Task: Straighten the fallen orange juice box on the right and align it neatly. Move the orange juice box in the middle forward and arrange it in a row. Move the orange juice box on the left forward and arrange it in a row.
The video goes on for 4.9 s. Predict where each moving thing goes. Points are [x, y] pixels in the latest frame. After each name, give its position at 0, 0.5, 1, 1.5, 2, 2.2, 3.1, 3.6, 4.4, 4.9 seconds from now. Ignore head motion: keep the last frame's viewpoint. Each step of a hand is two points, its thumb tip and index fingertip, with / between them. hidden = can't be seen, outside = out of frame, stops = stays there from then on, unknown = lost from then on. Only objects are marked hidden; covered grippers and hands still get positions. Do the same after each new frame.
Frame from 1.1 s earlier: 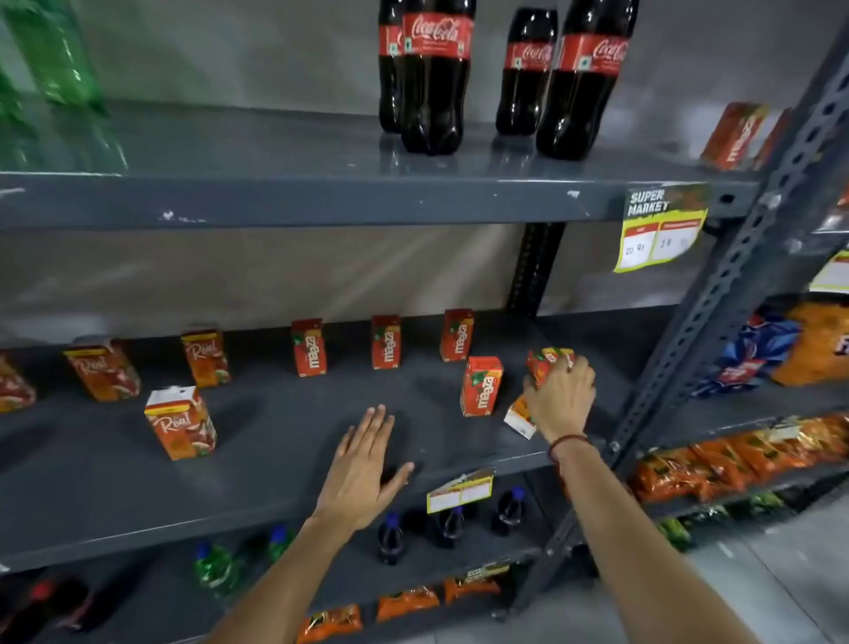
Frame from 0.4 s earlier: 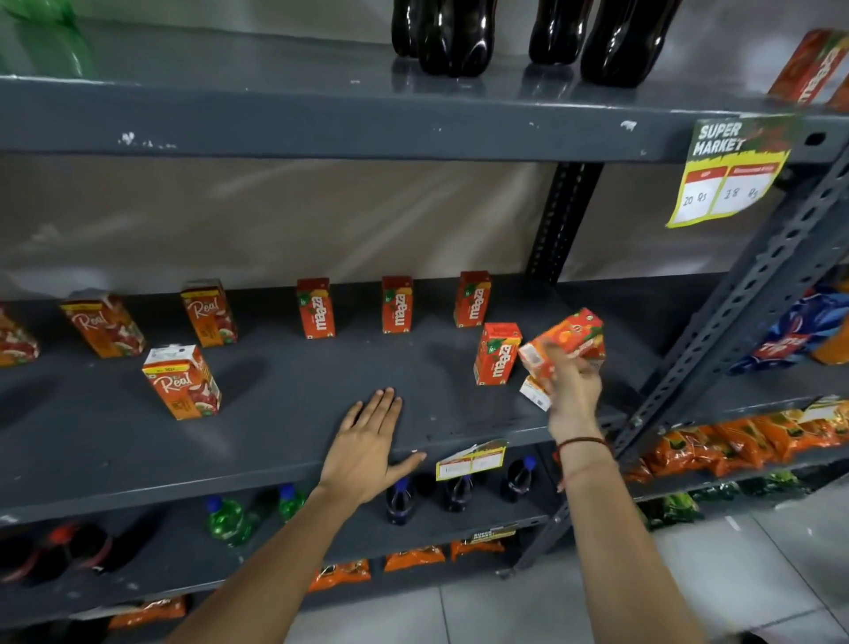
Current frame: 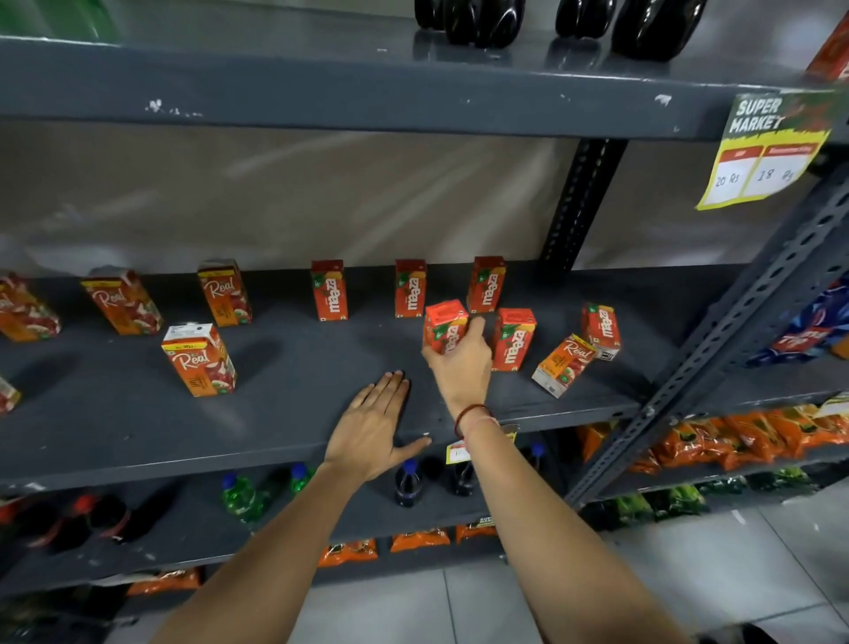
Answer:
red-orange Maaza juice box: [601, 331] [601, 331] [601, 324] [620, 305] [440, 336] [351, 349] [338, 348] stops
orange Real juice box: [564, 365] [564, 365] [564, 365] [564, 365] [564, 365] [564, 365] [566, 375] [568, 380] [120, 373] [97, 364]
left hand: [431, 434]/[404, 373] [431, 435]/[404, 376] [429, 436]/[402, 377] [430, 435]/[402, 376] [348, 444]/[316, 387] [341, 446]/[311, 391] [340, 440]/[308, 402] [338, 440]/[310, 395] [93, 468]/[79, 434] [91, 467]/[84, 429]
right hand: [422, 345]/[457, 332] [440, 360]/[472, 346] [580, 330]/[615, 338] [606, 306]/[611, 326] [400, 345]/[440, 336] [321, 367]/[358, 355] unknown

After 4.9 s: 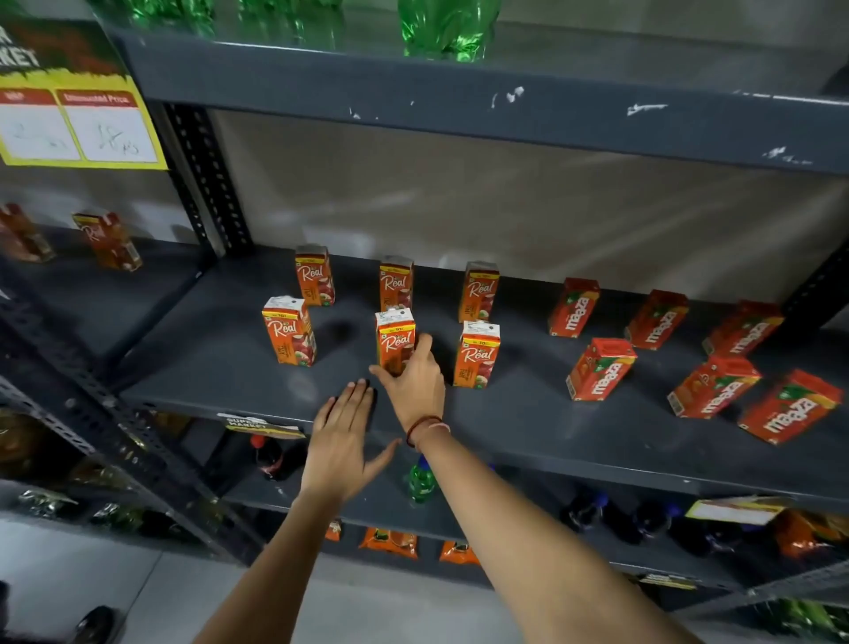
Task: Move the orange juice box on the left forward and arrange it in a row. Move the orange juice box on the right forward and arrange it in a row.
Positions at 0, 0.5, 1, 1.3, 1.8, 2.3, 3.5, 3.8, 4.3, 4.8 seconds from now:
red-orange Maaza juice box: [712, 388] [712, 388] [712, 388] [712, 388] [712, 388] [714, 388] [671, 382] stops
red-orange Maaza juice box: [601, 369] [601, 369] [601, 369] [601, 369] [601, 369] [601, 369] [582, 368] stops
red-orange Maaza juice box: [789, 406] [789, 406] [789, 406] [789, 406] [789, 406] [789, 406] [789, 406] [786, 406] [773, 406] [768, 395]
left hand: [401, 431]/[370, 392] [428, 366]/[380, 358] [407, 372]/[377, 369] [407, 372]/[377, 369] [405, 374]/[373, 368] [535, 411]/[498, 385] [609, 401]/[578, 398] stops
right hand: [373, 365]/[412, 341] [447, 379]/[505, 367] [449, 370]/[481, 370] [447, 375]/[479, 375] [449, 379]/[490, 368] [677, 415]/[722, 415] [643, 399]/[681, 395] [723, 413]/[785, 426] [741, 425]/[788, 423] [737, 418]/[772, 417]

